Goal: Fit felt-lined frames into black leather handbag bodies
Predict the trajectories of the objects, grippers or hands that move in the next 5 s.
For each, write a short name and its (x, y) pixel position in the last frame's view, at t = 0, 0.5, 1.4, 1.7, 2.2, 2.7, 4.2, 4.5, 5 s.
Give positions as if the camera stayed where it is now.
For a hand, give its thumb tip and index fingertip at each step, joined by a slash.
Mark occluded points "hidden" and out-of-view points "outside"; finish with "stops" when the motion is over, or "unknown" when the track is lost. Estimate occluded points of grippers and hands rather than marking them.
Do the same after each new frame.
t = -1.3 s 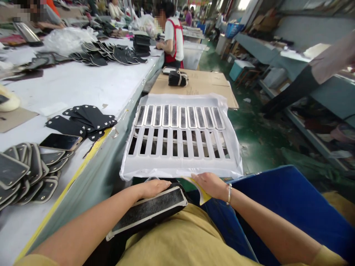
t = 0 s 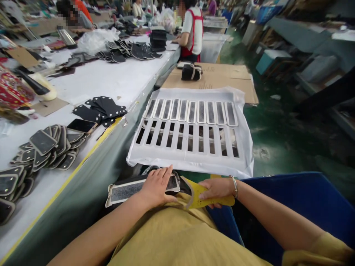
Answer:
black leather handbag with felt-lined base: (139, 191) (141, 189) (140, 186) (140, 181) (138, 181) (137, 189) (139, 189) (137, 189) (136, 191)
yellow plastic scraper: (205, 195) (194, 193) (184, 191) (182, 184) (180, 182) (199, 167) (177, 166) (189, 160) (178, 160)
left hand: (176, 197)/(173, 166) (174, 189)/(177, 166) (171, 194)/(178, 172) (176, 194)/(172, 163) (176, 192)/(170, 162) (176, 195)/(170, 168) (176, 195)/(173, 171) (176, 198)/(173, 173) (161, 202)/(158, 179)
right hand: (198, 199)/(197, 202) (185, 191)/(187, 195) (180, 191)/(180, 193) (180, 187)/(175, 187) (176, 186)/(177, 190) (193, 164)/(190, 166) (171, 160)/(171, 160) (187, 151)/(184, 159) (172, 158)/(174, 165)

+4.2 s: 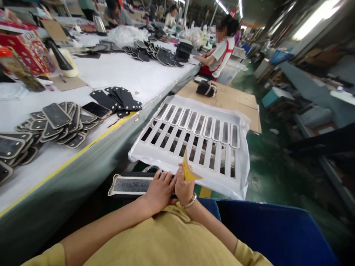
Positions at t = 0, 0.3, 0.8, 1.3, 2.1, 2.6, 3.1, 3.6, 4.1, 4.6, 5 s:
yellow plastic scraper: (187, 173) (202, 169) (191, 167) (181, 170) (135, 164) (115, 166) (117, 171) (115, 167) (119, 169) (126, 173) (152, 166)
left hand: (178, 200)/(179, 176) (177, 203)/(180, 178) (162, 203)/(164, 180) (158, 211)/(159, 181) (96, 176)/(118, 171) (91, 179)/(117, 171) (105, 179)/(114, 178) (101, 173)/(115, 172) (106, 175)/(115, 180) (110, 174)/(120, 169) (106, 170)/(119, 171)
right hand: (183, 165)/(181, 165) (202, 161)/(195, 168) (186, 164)/(185, 170) (176, 170)/(173, 176) (121, 158)/(137, 160) (98, 169)/(112, 164) (100, 173)/(113, 168) (97, 169)/(110, 165) (101, 170)/(114, 168) (110, 170)/(124, 169) (145, 155)/(154, 163)

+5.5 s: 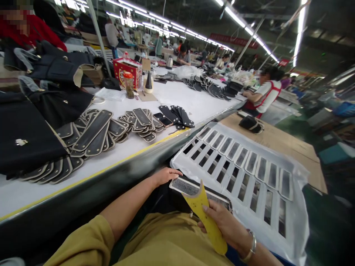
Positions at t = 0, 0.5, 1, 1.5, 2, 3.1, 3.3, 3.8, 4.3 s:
black leather handbag with felt-lined base: (197, 196) (199, 197) (197, 194) (197, 190) (199, 188) (206, 196) (204, 196) (187, 199) (178, 195)
yellow plastic scraper: (206, 216) (179, 213) (176, 207) (160, 194) (161, 188) (175, 197) (190, 198) (182, 157) (168, 156)
left hand: (179, 177)/(182, 176) (157, 175)/(165, 174) (155, 170)/(168, 166) (156, 163)/(174, 164) (167, 161)/(177, 165) (177, 171)/(176, 163) (164, 170)/(171, 169) (167, 175)/(169, 170) (169, 176)/(170, 170)
right hand: (201, 205)/(199, 205) (176, 203)/(174, 204) (175, 196)/(170, 202) (160, 189)/(158, 198) (163, 183)/(156, 192) (171, 194)/(173, 207) (186, 190)/(184, 200) (174, 154)/(174, 152) (164, 157)/(162, 157)

